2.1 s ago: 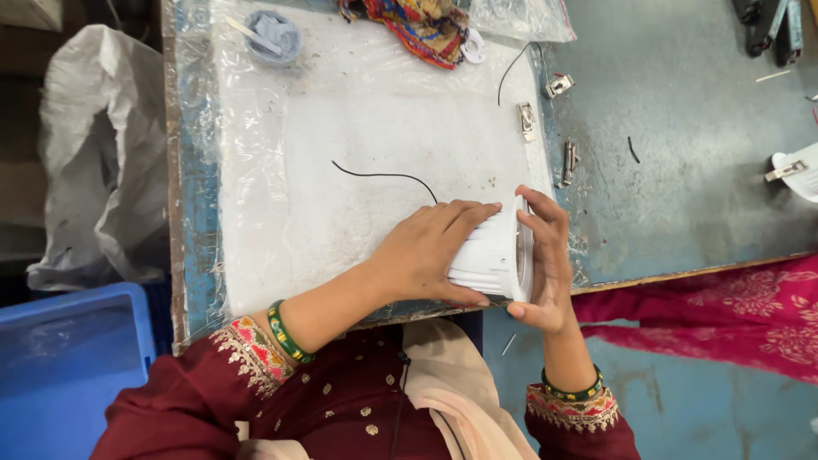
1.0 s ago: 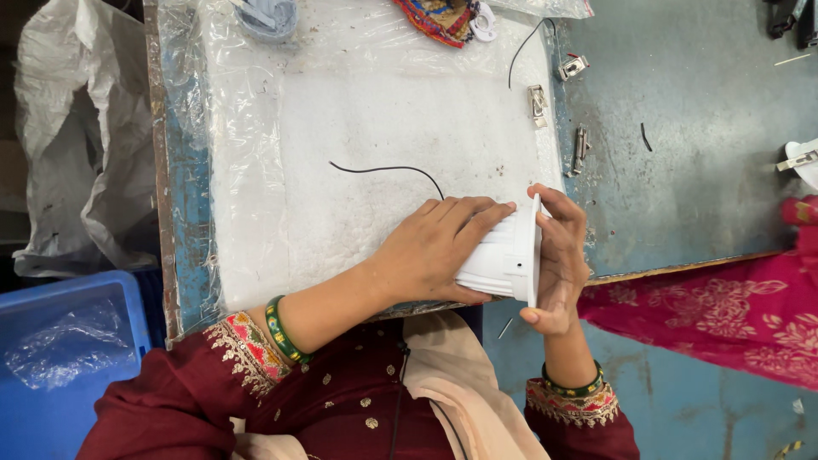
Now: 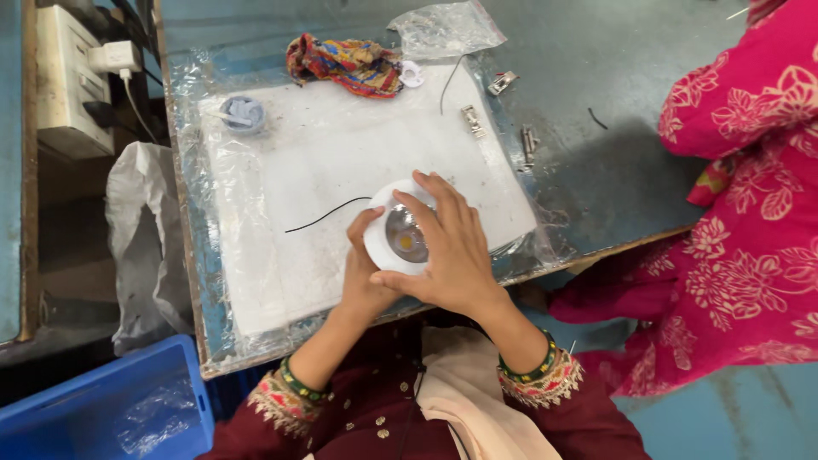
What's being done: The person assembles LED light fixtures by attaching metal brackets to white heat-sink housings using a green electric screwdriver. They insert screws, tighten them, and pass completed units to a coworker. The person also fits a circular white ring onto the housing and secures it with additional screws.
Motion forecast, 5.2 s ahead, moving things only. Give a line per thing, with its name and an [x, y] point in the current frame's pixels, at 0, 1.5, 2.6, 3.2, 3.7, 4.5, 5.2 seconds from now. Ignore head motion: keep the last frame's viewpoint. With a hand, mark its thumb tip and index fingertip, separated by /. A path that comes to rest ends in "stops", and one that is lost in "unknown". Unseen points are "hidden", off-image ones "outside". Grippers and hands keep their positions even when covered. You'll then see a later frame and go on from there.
white ribbed heat-sink housing: [401, 234] [395, 284] [396, 253] [438, 346] [448, 386] [433, 257] [446, 276]
left hand: [429, 262]/[373, 212] [369, 285]/[395, 206] [389, 234]/[408, 223] [416, 302]/[455, 310] [422, 419]/[414, 348] [424, 298]/[429, 218] [431, 322]/[441, 235]
right hand: [376, 280]/[400, 190] [425, 277]/[410, 259] [431, 240]/[428, 221] [481, 381]/[416, 284] [478, 428]/[455, 318] [439, 309]/[461, 201] [453, 332]/[474, 225]

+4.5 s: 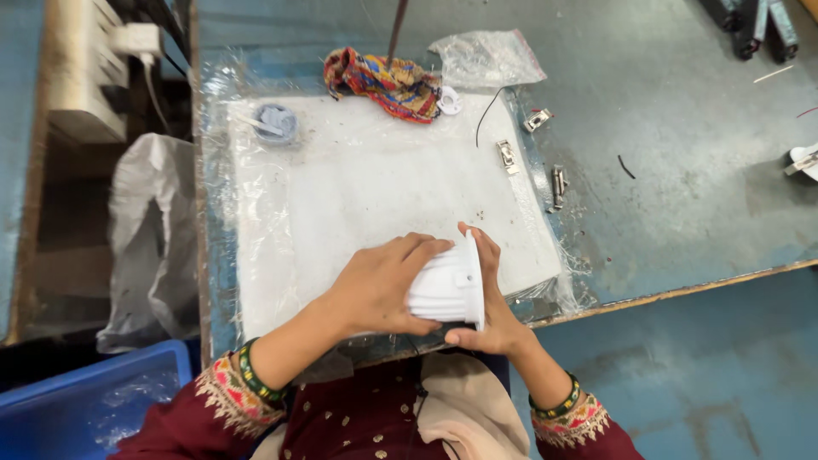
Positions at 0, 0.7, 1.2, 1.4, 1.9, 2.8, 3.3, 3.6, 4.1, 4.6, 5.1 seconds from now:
white ribbed heat-sink housing: [445, 284] [458, 306] [458, 305] [448, 295] [420, 283] [404, 270] [401, 263] [411, 269] [441, 277] [453, 288] [472, 305]
metal spring bracket: [507, 157] [507, 157] [507, 157] [507, 157] [507, 157] [398, 188] [345, 202] [357, 208] [472, 274] [471, 281] [487, 303]
left hand: [431, 324]/[446, 244] [437, 351]/[458, 264] [443, 349]/[454, 260] [422, 361]/[444, 247] [389, 353]/[426, 235] [359, 195]/[360, 188] [327, 211]/[332, 198] [349, 221]/[348, 197] [455, 293]/[462, 264] [463, 308]/[471, 277] [480, 327]/[485, 301]
right hand: [445, 338]/[478, 229] [458, 363]/[492, 258] [459, 356]/[490, 254] [455, 347]/[487, 247] [428, 330]/[455, 231] [416, 312]/[438, 219] [413, 308]/[434, 216] [425, 314]/[443, 220] [442, 321]/[468, 226] [456, 334]/[478, 236] [473, 358]/[455, 293]

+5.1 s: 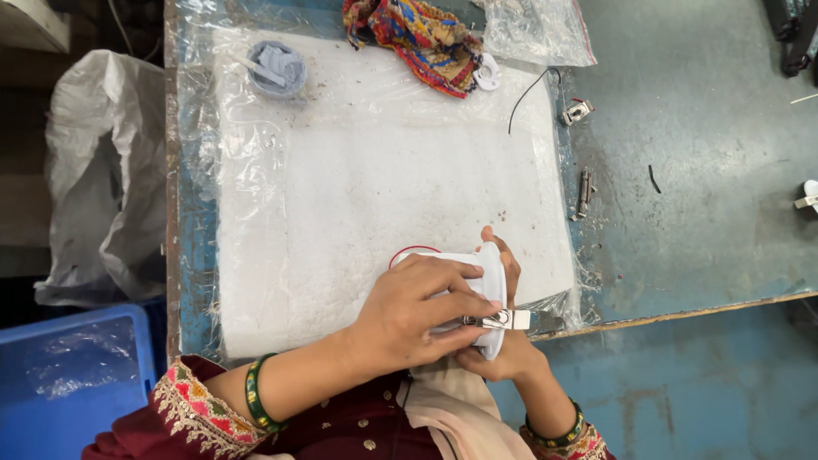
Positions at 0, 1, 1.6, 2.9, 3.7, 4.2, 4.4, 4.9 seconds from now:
white ribbed heat-sink housing: [463, 296] [464, 304] [465, 298] [454, 288] [451, 283] [430, 275] [425, 275] [398, 252]
metal spring bracket: [498, 319] [497, 322] [496, 313] [484, 304] [480, 298] [466, 292] [459, 285] [428, 266]
left hand: [475, 330]/[487, 306] [479, 339]/[484, 312] [476, 334]/[481, 305] [465, 312]/[469, 290] [461, 301]/[463, 280] [441, 294]/[444, 274] [428, 283]/[432, 264] [393, 269]/[402, 247]
right hand: [455, 349]/[448, 283] [447, 373]/[444, 301] [492, 378]/[497, 255] [567, 208]/[575, 208] [557, 208]/[563, 206] [548, 213]/[554, 202] [532, 199]/[538, 193] [526, 180]/[530, 178]

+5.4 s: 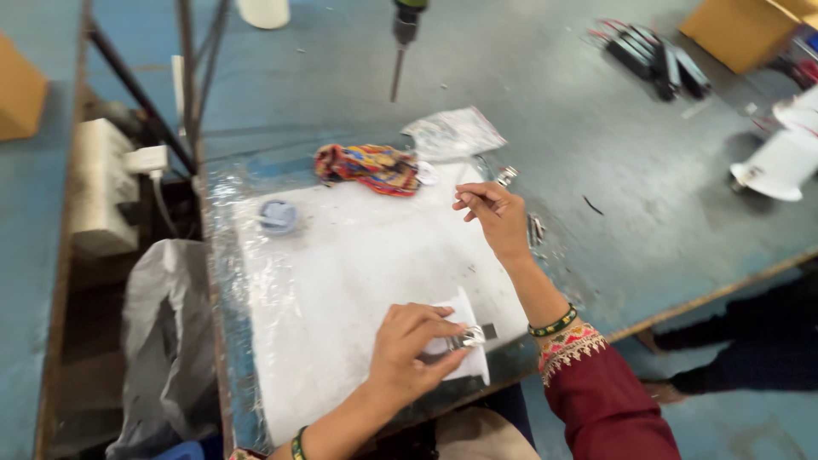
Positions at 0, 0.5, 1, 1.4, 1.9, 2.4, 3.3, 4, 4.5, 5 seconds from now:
white ribbed heat-sink housing: [452, 340] [461, 341] [463, 341] [462, 339] [463, 340] [462, 341] [421, 334] [461, 339] [462, 347] [473, 337]
metal spring bracket: [472, 336] [483, 338] [487, 339] [486, 336] [487, 335] [486, 337] [433, 336] [478, 333] [482, 337] [498, 335]
green electric screwdriver: [408, 18] [408, 18] [432, 24] [438, 23] [429, 24] [426, 26] [351, 18] outside [506, 43] [600, 148]
small screw: [458, 192] [400, 136] [401, 159] [401, 166] [394, 171] [392, 175] [351, 170] [398, 127] [432, 195] [471, 274]
left hand: [462, 351]/[457, 330] [477, 354]/[470, 332] [479, 354]/[474, 332] [478, 353]/[472, 331] [480, 352]/[473, 331] [479, 352]/[471, 332] [431, 349]/[427, 329] [471, 348]/[464, 330] [472, 350]/[467, 329] [488, 348]/[483, 328]
right hand: [466, 195]/[460, 189] [402, 135]/[402, 119] [405, 171]/[404, 154] [401, 174]/[403, 155] [391, 176]/[395, 160] [390, 177]/[392, 163] [350, 182]/[355, 152] outside unknown

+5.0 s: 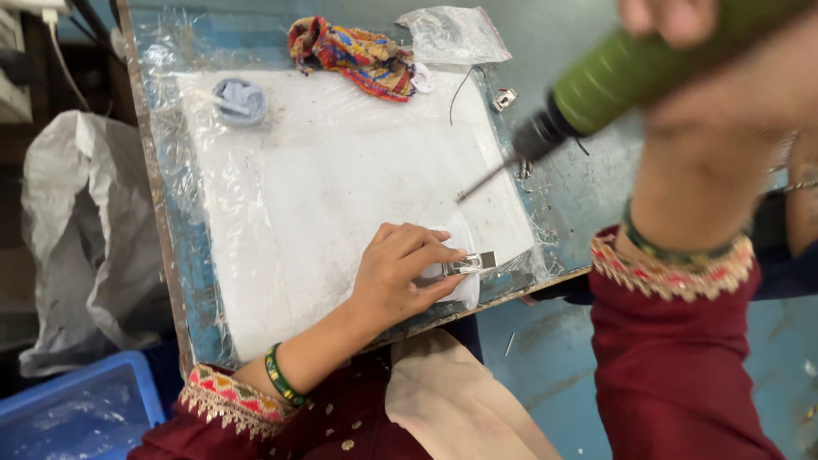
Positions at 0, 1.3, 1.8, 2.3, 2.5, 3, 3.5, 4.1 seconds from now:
white ribbed heat-sink housing: [445, 263] [444, 260] [441, 258] [441, 258] [442, 258] [441, 258] [433, 256] [393, 253]
metal spring bracket: [470, 263] [467, 260] [465, 260] [465, 260] [465, 260] [465, 260] [459, 259] [400, 204]
green electric screwdriver: [639, 74] [678, 86] [639, 53] [587, 13] [553, 9] outside stops
small screw: [459, 201] [488, 210] [478, 188] [467, 149] [448, 137] hidden hidden [382, 8]
left hand: [458, 275]/[457, 256] [457, 271]/[457, 253] [455, 270]/[453, 253] [455, 271]/[453, 253] [456, 270]/[454, 254] [455, 272]/[453, 252] [443, 272]/[443, 250] [389, 224]/[384, 206]
right hand: outside outside/[792, 47] outside/[763, 6] outside outside [564, 193]/[523, 132] [447, 317]/[451, 204] [406, 288]/[413, 198]

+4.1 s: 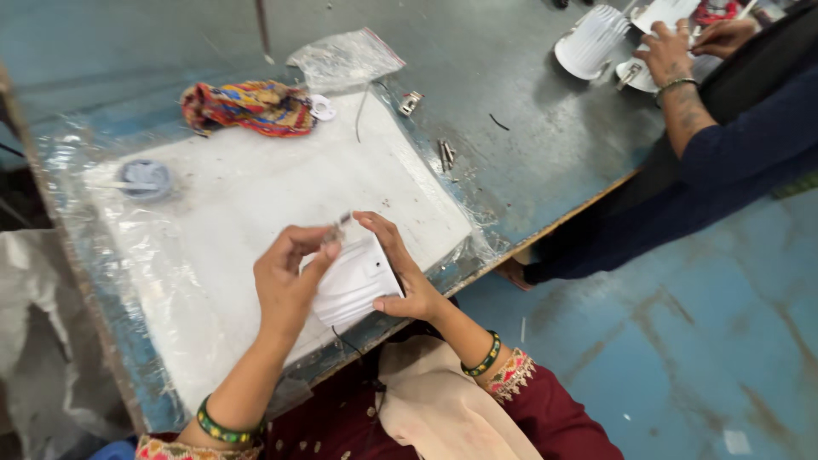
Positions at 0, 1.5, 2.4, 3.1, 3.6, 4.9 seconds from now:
white ribbed heat-sink housing: [355, 279] [337, 287] [381, 273] [400, 278] stops
metal spring bracket: [337, 230] hidden [333, 179] stops
metal spring bracket: hidden [405, 138] [392, 265] [409, 275] [412, 279] [411, 272]
left hand: [343, 252]/[335, 236] [402, 147]/[398, 138] [393, 283]/[385, 257] [416, 298]/[403, 269] [415, 303]/[408, 272] [418, 288]/[410, 263]
right hand: [376, 308]/[361, 220] [361, 313]/[351, 230] [395, 306]/[380, 220] [415, 318]/[402, 224] [419, 321]/[404, 228] [477, 121]/[475, 33]

